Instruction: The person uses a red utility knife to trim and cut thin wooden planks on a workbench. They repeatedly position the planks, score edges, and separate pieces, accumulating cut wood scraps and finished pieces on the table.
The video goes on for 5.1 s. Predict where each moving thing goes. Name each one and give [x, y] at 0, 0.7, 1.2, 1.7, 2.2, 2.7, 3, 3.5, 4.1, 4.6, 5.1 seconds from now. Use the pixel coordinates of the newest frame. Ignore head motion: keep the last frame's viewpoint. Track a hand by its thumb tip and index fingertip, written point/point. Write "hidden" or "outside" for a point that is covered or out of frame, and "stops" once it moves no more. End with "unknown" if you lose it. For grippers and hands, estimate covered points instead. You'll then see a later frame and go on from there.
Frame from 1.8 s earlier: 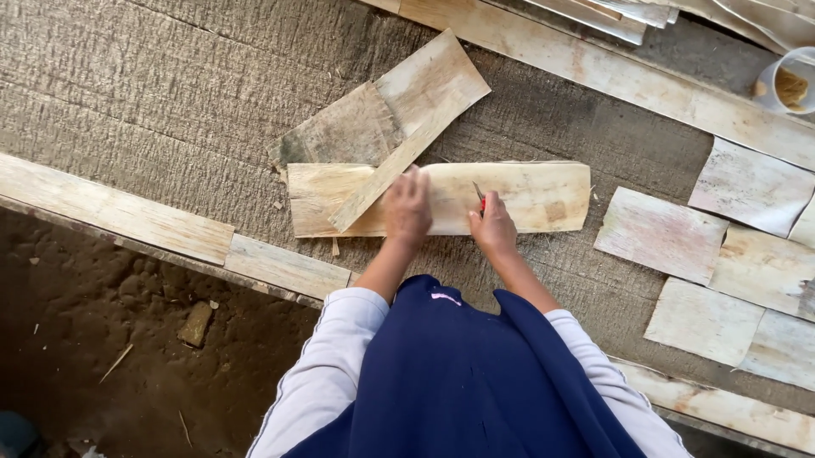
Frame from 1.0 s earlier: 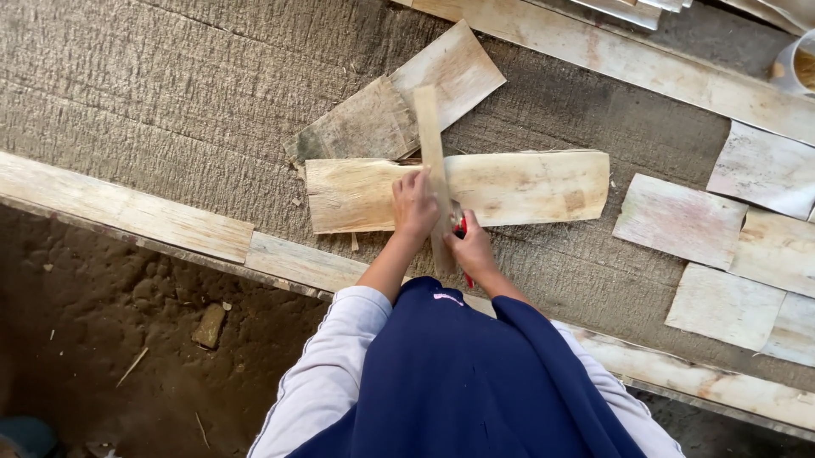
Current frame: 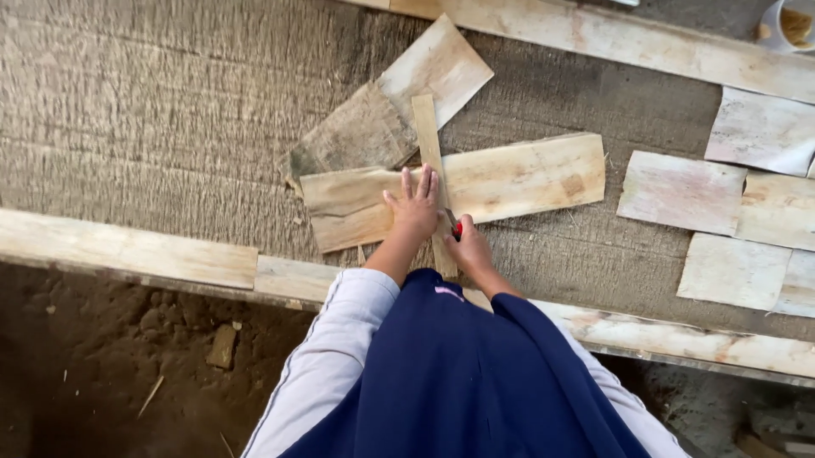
red utility knife: [456, 229] [461, 223] [456, 232] [494, 201] [464, 226] [471, 245] [475, 281] [471, 243] [466, 224] [476, 268] [461, 244]
left hand: [443, 213]/[434, 177] [441, 220]/[434, 178] [442, 218]/[434, 177] [441, 219]/[434, 178] [441, 228]/[434, 178] [436, 226]/[435, 178] [443, 228]/[434, 176] stops
right hand: [443, 236]/[455, 228] [445, 234]/[457, 220] [443, 242]/[450, 208] [488, 177]/[493, 175] [436, 178]/[448, 176] [443, 200]/[452, 196] [441, 239]/[457, 235] [451, 201]/[462, 199] [430, 173]/[447, 178] [446, 222]/[459, 215] [454, 247]/[466, 245]

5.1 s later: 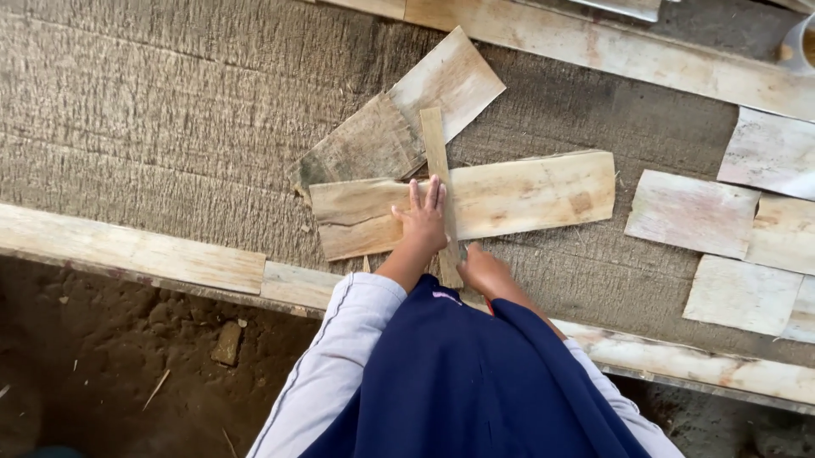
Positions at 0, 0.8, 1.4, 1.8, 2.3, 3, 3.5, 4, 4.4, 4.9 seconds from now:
red utility knife: [466, 258] [469, 246] [474, 272] [476, 295] [473, 275] [468, 248] [467, 254] [476, 291] [466, 270] [452, 241]
right hand: [459, 262]/[471, 259] [442, 197]/[453, 194] [457, 220]/[467, 210] [453, 249]/[463, 246] [461, 261]/[471, 259] [442, 199]/[453, 196] [444, 200]/[453, 199] [452, 238]/[462, 234] [455, 264]/[465, 260] [433, 241]/[446, 237]

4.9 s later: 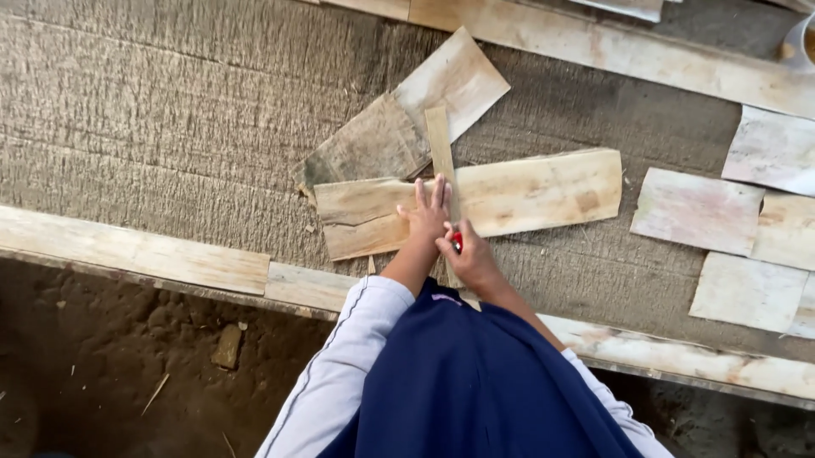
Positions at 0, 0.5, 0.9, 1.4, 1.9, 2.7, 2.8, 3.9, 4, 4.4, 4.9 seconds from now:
red utility knife: [456, 239] [534, 250] [548, 248] [522, 260] [550, 247] [552, 239] [558, 244] [538, 237] [519, 210] [472, 181] [483, 202]
narrow wooden straightedge: [446, 195] [446, 198] [444, 196] [444, 196] [444, 199] [374, 184] stops
pale wooden plank with brown spot: [539, 193] [536, 194] [550, 191] [516, 192] [540, 196] [519, 203] [525, 208] [521, 200] stops
cracked tan wooden plank piece: [377, 219] [377, 219] [377, 219] [377, 218] [377, 219] [327, 219] stops
left hand: [448, 228]/[448, 187] [448, 244]/[445, 191] [444, 238]/[446, 189] [444, 240]/[446, 189] [447, 246]/[446, 190] [448, 207]/[458, 197] [446, 208]/[466, 199] [468, 227]/[455, 186] [475, 231]/[461, 189] stops
right hand: [437, 238]/[450, 235] [549, 220]/[561, 231] [557, 222]/[571, 231] [510, 237]/[530, 234] [556, 220]/[575, 224] [541, 219]/[560, 220] [548, 223]/[567, 226] [533, 219]/[533, 218] [515, 215]/[516, 216] [473, 191]/[475, 188] [488, 212]/[491, 214]

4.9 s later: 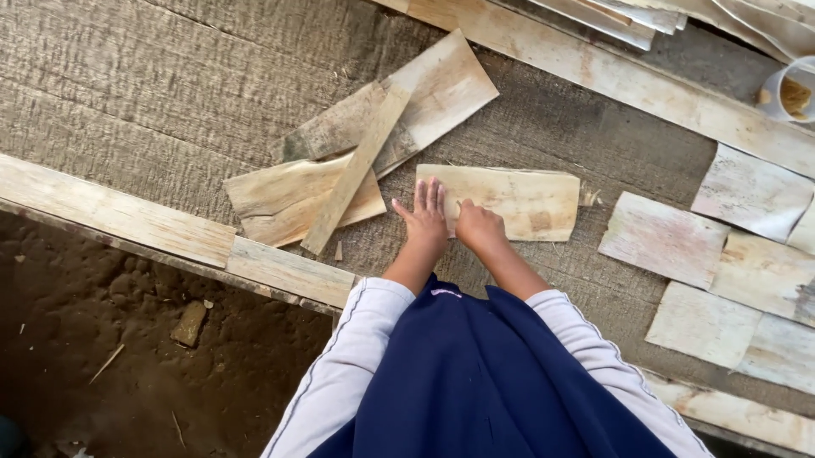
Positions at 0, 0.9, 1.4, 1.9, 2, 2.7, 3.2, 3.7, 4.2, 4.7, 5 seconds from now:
red utility knife: [460, 204] [500, 191] [501, 199] [528, 248] [534, 258] hidden hidden [559, 270] [459, 189] [448, 185] [462, 211]
left hand: [449, 232]/[440, 191] [479, 229]/[476, 186] [474, 225]/[475, 186] [476, 227]/[475, 186] [477, 227]/[475, 186] [530, 226]/[517, 181] [537, 223]/[519, 179] [513, 216]/[514, 180] [455, 231]/[436, 188] stops
right hand: [463, 214]/[467, 216] [503, 203]/[505, 198] [510, 209]/[508, 210] [537, 270]/[533, 266] [545, 266]/[539, 266] [544, 199]/[540, 200] [566, 257]/[564, 256] [544, 258]/[553, 254] [458, 197]/[463, 198] [454, 193]/[456, 193] [465, 221]/[469, 223]

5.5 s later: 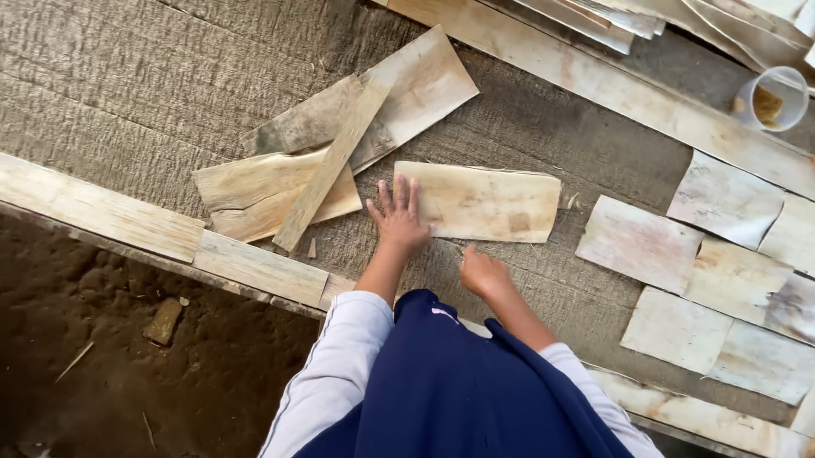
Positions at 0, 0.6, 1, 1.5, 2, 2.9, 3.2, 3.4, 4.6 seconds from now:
red utility knife: [461, 251] [474, 183] [481, 199] [502, 194] [523, 189] [556, 227] [567, 241] [556, 235] [495, 198]
pale wooden plank with brown spot: [476, 202] [474, 200] [474, 201] [475, 202] [475, 202] [476, 202] [476, 205] [475, 204] [463, 232]
left hand: [435, 226]/[415, 183] [477, 226]/[460, 178] [479, 221]/[460, 175] [482, 223]/[461, 177] [519, 230]/[497, 182] [519, 229]/[499, 181] [498, 226]/[493, 184] [467, 216]/[458, 183] [425, 234]/[415, 195]
right hand: [466, 262]/[472, 250] [477, 196]/[480, 198] [486, 209]/[486, 215] [520, 260]/[516, 261] [522, 202]/[526, 204] [546, 264]/[545, 264] [552, 226]/[565, 225] [545, 213]/[554, 217] [481, 217]/[484, 214]

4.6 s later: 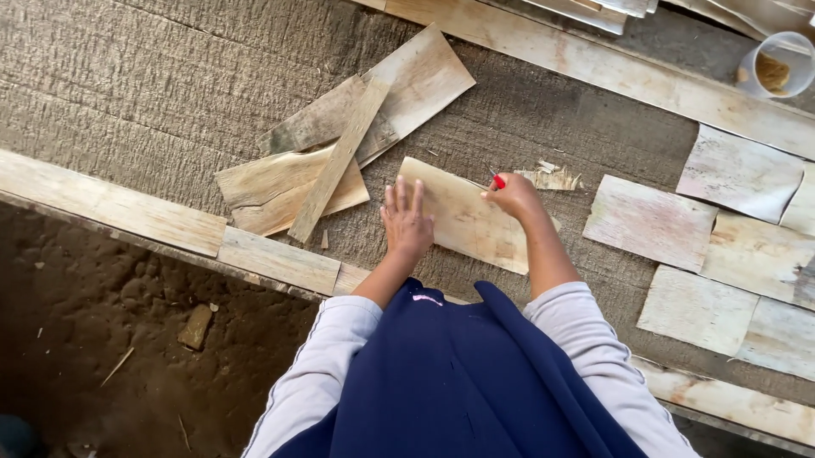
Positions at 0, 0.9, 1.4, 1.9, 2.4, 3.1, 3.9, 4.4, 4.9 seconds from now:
red utility knife: [498, 182] [524, 213] [510, 218] [505, 231] [500, 258] [490, 312] [497, 268] [488, 287] [484, 317]
pale wooden plank with brown spot: [467, 216] [476, 182] [467, 183] stops
left hand: [430, 218]/[419, 181] [451, 193]/[441, 181] [479, 233]/[482, 191] stops
right hand: [484, 201]/[488, 199] [505, 192]/[514, 194] [500, 186]/[512, 190] [489, 196]/[504, 194] [483, 221]/[500, 215] [478, 270]/[497, 259] [486, 228]/[498, 229] [477, 245]/[491, 243] [473, 276]/[488, 271]

